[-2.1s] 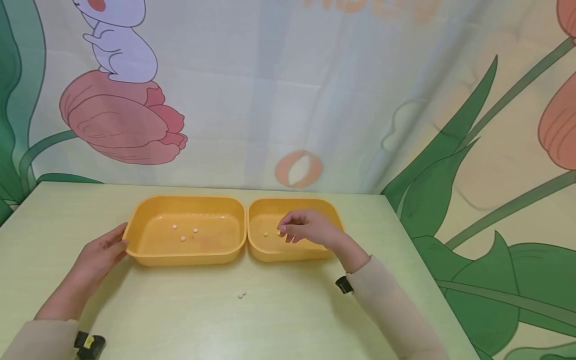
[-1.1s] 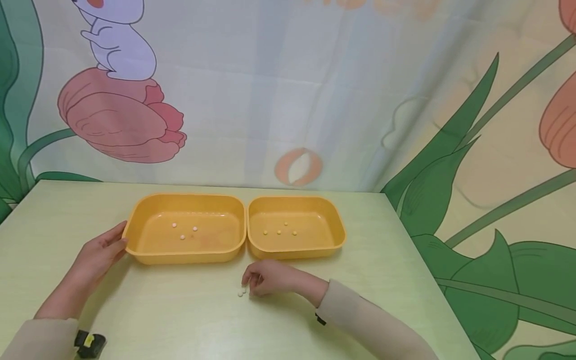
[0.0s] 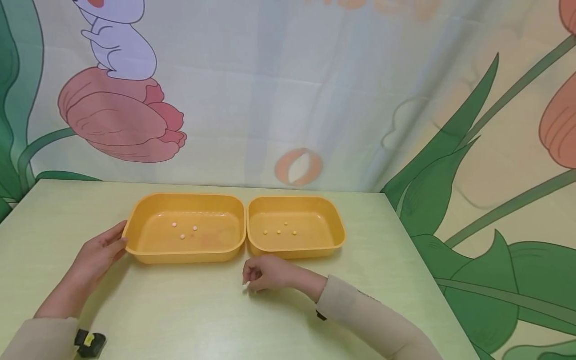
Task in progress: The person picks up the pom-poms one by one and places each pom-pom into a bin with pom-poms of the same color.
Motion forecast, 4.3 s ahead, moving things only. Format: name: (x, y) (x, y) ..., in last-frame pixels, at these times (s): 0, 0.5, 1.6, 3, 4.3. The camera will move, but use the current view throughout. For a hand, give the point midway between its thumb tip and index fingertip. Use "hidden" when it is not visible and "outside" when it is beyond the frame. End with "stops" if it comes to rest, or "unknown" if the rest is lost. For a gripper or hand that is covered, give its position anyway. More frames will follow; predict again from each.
small white pom-pom: (248, 283) (250, 285) (252, 284) (246, 280) (230, 204)
right hand: (252, 279) (254, 278) (256, 278) (251, 274) (236, 205)

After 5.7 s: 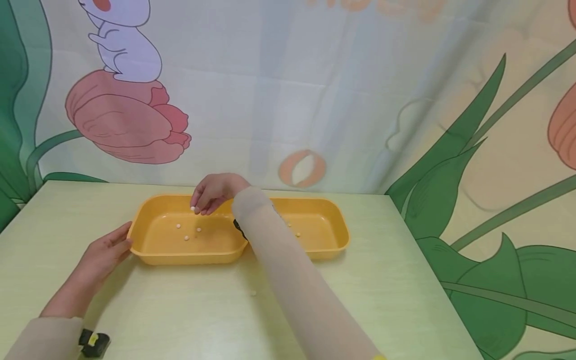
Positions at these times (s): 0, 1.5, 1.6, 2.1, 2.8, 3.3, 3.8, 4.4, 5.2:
small white pom-pom: (193, 208) (205, 239) stops
right hand: (202, 208) (213, 233) (213, 233) (206, 207) (245, 198) (258, 232) (263, 266) (259, 284) (256, 289)

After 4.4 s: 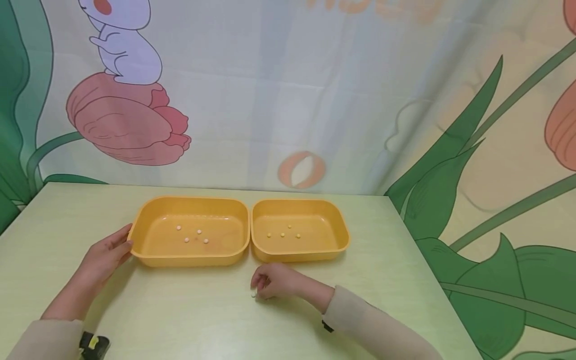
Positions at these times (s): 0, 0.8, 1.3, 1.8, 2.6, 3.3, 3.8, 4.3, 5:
small white pom-pom: (254, 295) (250, 297) (242, 281) (229, 236) (192, 188) (189, 191) (192, 208) (201, 219) (208, 224)
right hand: (258, 285) (255, 290) (248, 274) (234, 236) (203, 191) (197, 193) (201, 207) (211, 217) (217, 219)

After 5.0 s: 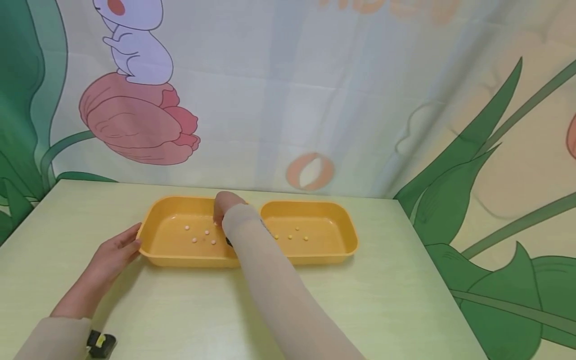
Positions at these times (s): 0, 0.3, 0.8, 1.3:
right hand: (224, 220) (215, 212) (212, 198) unknown

